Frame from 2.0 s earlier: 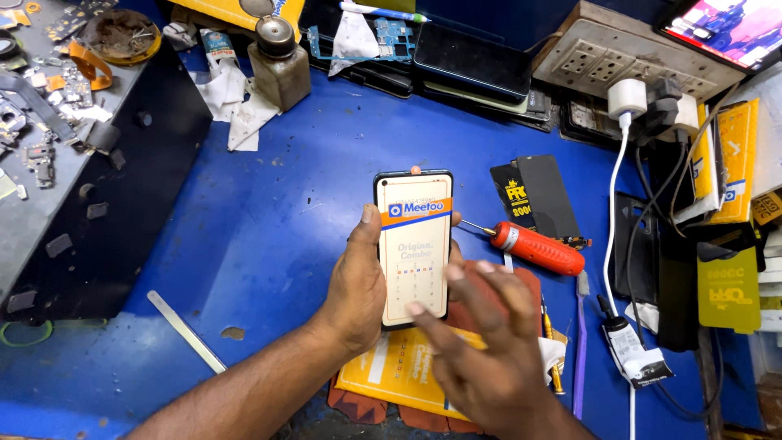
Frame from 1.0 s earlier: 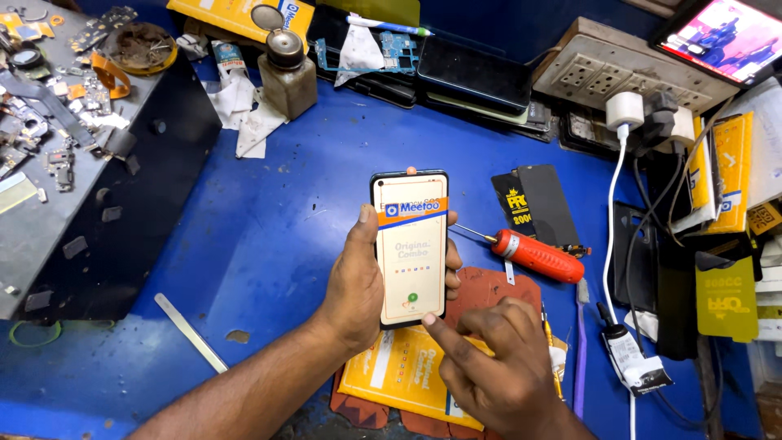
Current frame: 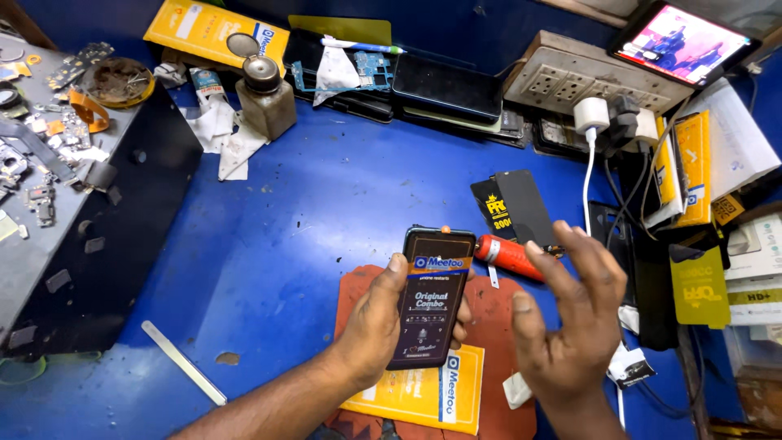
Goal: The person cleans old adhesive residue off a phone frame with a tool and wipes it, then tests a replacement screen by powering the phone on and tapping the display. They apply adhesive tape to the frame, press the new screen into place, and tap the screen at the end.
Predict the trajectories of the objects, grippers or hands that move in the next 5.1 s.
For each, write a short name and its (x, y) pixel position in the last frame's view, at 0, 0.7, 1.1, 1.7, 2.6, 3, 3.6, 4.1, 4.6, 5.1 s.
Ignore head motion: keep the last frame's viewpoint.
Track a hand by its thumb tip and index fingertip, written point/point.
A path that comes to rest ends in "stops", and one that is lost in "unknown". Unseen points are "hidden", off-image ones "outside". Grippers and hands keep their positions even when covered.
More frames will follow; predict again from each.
light blue smartphone body: (430, 298) (412, 296) (404, 298) (394, 292) (305, 384) (345, 385) (320, 381) (317, 368) (353, 372) (393, 371)
replacement screen with yellow backing: (430, 298) (412, 296) (404, 298) (394, 292) (305, 384) (345, 385) (320, 381) (317, 368) (353, 372) (393, 371)
yellow Meetoo screen package: (418, 389) (418, 389) (418, 389) (418, 389) (465, 310) (445, 307) (434, 256) (459, 274) stops
red electric screwdriver tool: (511, 257) (511, 257) (511, 257) (511, 257) (511, 257) (511, 257) (496, 247) (506, 242) stops
small crumpled white tissue: (517, 390) (517, 390) (517, 390) (509, 400) hidden hidden outside stops
left hand: (395, 255)/(456, 285) (373, 249)/(445, 268) (364, 252)/(436, 270) (348, 245)/(427, 259) (231, 359)/(296, 293) (280, 349)/(380, 345) (250, 344)/(341, 323) (252, 328)/(349, 322) (300, 332)/(383, 342) (394, 383)/(408, 328)
right hand: (518, 289)/(533, 247) (667, 125)/(714, 79) (675, 123)/(713, 77) (506, 376)/(513, 373) (454, 368)/(477, 322) (455, 371)/(475, 330) (476, 288)/(481, 259) (489, 306)/(499, 298) (468, 347)/(465, 317) (410, 378)/(421, 311)

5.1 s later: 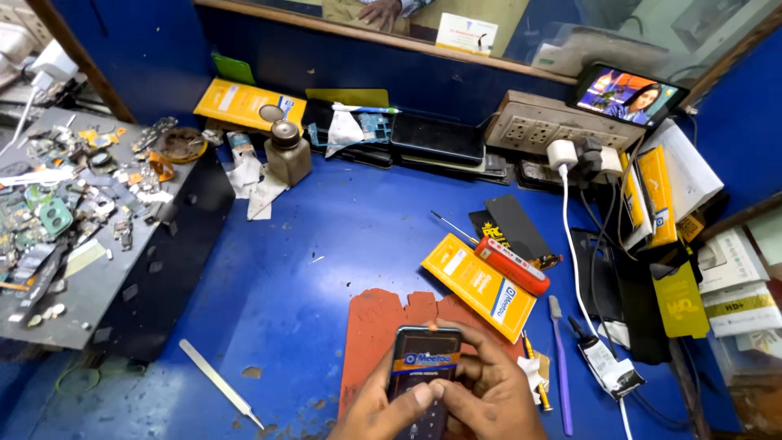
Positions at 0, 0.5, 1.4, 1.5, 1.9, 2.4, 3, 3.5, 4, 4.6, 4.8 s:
light blue smartphone body: (422, 379) (431, 383) (439, 378) (441, 379) (443, 377) (443, 377) (448, 328) (453, 348) (457, 360) (442, 360) (443, 357)
replacement screen with yellow backing: (422, 379) (431, 385) (439, 383) (441, 384) (441, 382) (443, 381) (451, 332) (453, 353) hidden hidden hidden
left hand: (424, 385)/(432, 339) (419, 363)/(418, 348) (424, 363)/(431, 339) (425, 362)/(429, 338) (424, 361)/(429, 337) (430, 357)/(431, 340) (422, 362)/(420, 336) (404, 367)/(412, 339) (405, 371)/(420, 341) (406, 368)/(413, 346) (395, 362)/(413, 342)
right hand: (437, 385)/(442, 326) (449, 387)/(454, 330) (465, 363)/(457, 339) (467, 362)/(460, 339) (470, 360)/(466, 337) (473, 350)/(458, 334) (511, 316)/(502, 295) (503, 358)/(502, 333) (503, 368)/(502, 348) (480, 371)/(491, 347) (480, 367)/(488, 343)

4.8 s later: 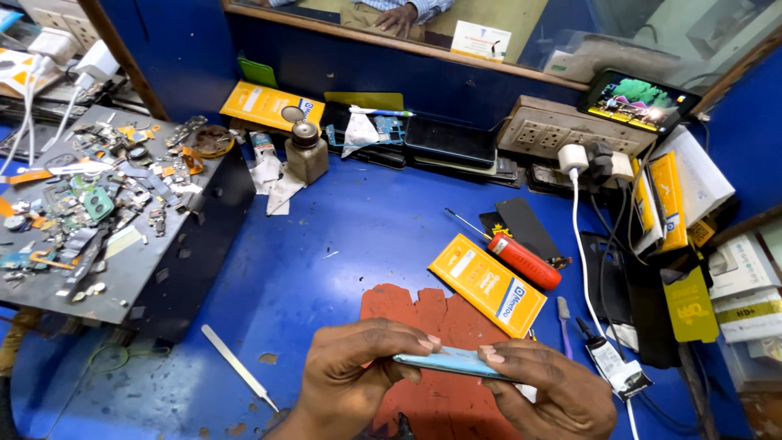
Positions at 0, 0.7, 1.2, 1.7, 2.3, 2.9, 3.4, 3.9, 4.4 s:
light blue smartphone body: (452, 363) (446, 353) (469, 364) (467, 364) (463, 358) (458, 363) (465, 364) (447, 355) (472, 364)
left hand: (405, 366)/(424, 346) (436, 348)/(432, 324) (444, 371)/(451, 344) (440, 369)/(451, 341) (441, 365)/(449, 340) (444, 356)/(449, 332) (439, 374)/(452, 344) (424, 375)/(445, 355) (440, 391)/(444, 341)
right hand: (489, 374)/(497, 351) (462, 370)/(464, 347) (478, 373)/(481, 349) (478, 374)/(482, 349) (484, 372)/(483, 350) (485, 356)/(485, 336) (479, 374)/(483, 351) (478, 388)/(473, 361) (499, 373)/(499, 353)

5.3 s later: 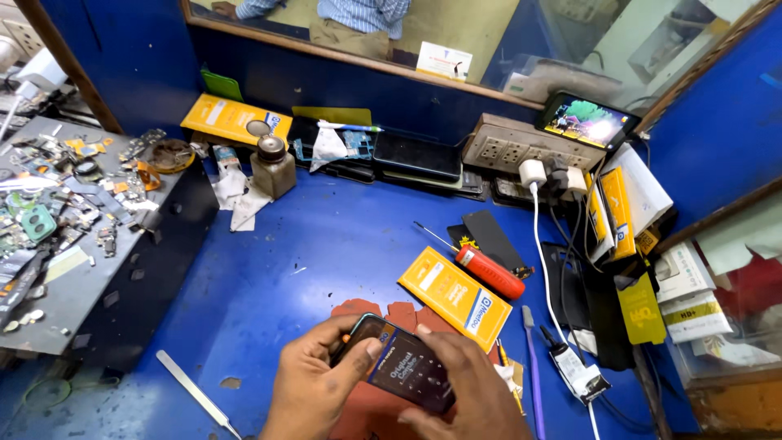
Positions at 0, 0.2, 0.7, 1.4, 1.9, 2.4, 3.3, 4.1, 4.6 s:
light blue smartphone body: (401, 364) (406, 368) (411, 358) (402, 371) (416, 360) (441, 388) (435, 398) (410, 391) (408, 394)
replacement screen with yellow backing: (401, 364) (406, 368) (411, 358) (402, 372) (413, 361) (434, 379) (434, 370) (354, 392) (296, 391)
left hand: (374, 345)/(378, 324) (377, 349)/(381, 333) (394, 365)/(391, 328) (394, 350)/(396, 315) (431, 417)/(409, 325) (422, 435)/(419, 341) (404, 416)/(418, 352) (360, 435)/(344, 339) (317, 427)/(291, 338)
right hand: (408, 414)/(426, 329) (413, 412)/(426, 339) (411, 400)/(442, 324) (424, 389)/(429, 332) (426, 401)/(437, 344) (437, 412)/(454, 352) (461, 426)/(466, 381) (435, 430)/(438, 362) (433, 437)/(429, 364)

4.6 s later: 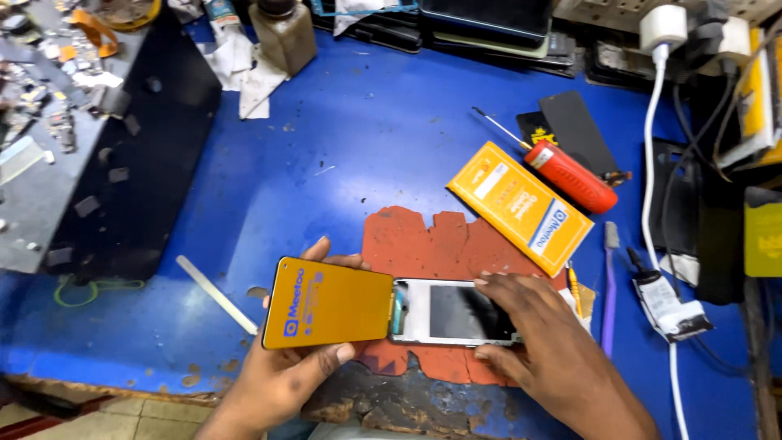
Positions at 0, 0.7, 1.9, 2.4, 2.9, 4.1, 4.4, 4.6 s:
light blue smartphone body: (455, 312) (477, 306) (477, 306) (453, 296) (461, 301) (454, 299) stops
replacement screen with yellow backing: (329, 304) (320, 289) (303, 279) (309, 281) (316, 290) (315, 304) (342, 295) (292, 290)
black and white glue tube: (668, 304) (668, 304) (668, 304) (668, 304) (668, 304) (667, 286) (718, 278) (697, 268)
left hand: (353, 343)/(322, 246) (315, 332)/(306, 236) (285, 326)/(303, 227) (293, 329)/(287, 228) (270, 331)/(237, 235) (277, 343)/(276, 254) (334, 321)/(335, 250) (389, 342)/(404, 278)
right hand: (479, 356)/(481, 281) (399, 379)/(409, 284) (338, 243)/(332, 170) (481, 292)/(485, 256) (475, 347)/(481, 259) (659, 288)/(688, 259) (722, 292)/(738, 270) (726, 291)/(731, 267)

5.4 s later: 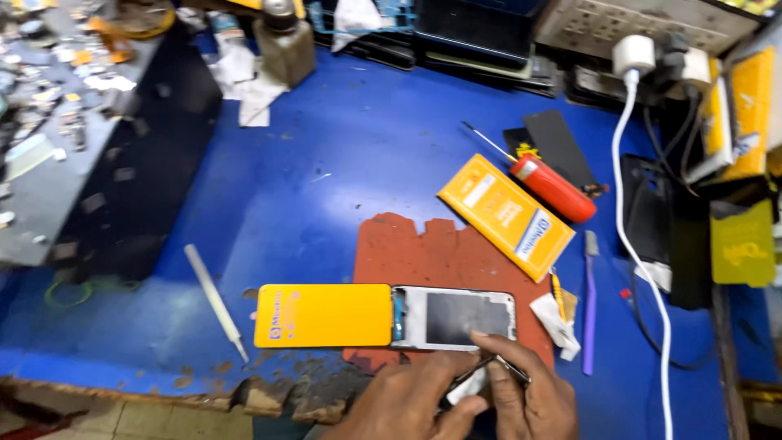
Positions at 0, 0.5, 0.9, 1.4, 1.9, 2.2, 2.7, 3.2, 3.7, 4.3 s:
light blue smartphone body: (455, 319) (455, 319) (455, 319) (455, 319) (430, 319) (424, 322) (423, 325) (423, 324) (427, 325) (434, 327)
black and white glue tube: (483, 376) (510, 358) (499, 366) (542, 313) (450, 310) (423, 306) (417, 306) (423, 308) (431, 309) (442, 313)
left hand: (471, 406)/(465, 358) (473, 385)/(475, 341) (444, 392)/(443, 364) (374, 341)/(375, 323) (410, 381)/(420, 341) (407, 378)/(412, 337) (408, 381)/(411, 347) (405, 379)/(411, 340) stops
right hand: (491, 361)/(485, 336) (506, 359)/(497, 295) (499, 376)/(508, 353) (527, 328)/(538, 295) (443, 320)/(455, 290) (425, 322)/(429, 286) (423, 324)/(426, 289) (422, 327)/(432, 292) (435, 324)/(439, 292) (447, 329)/(452, 294)

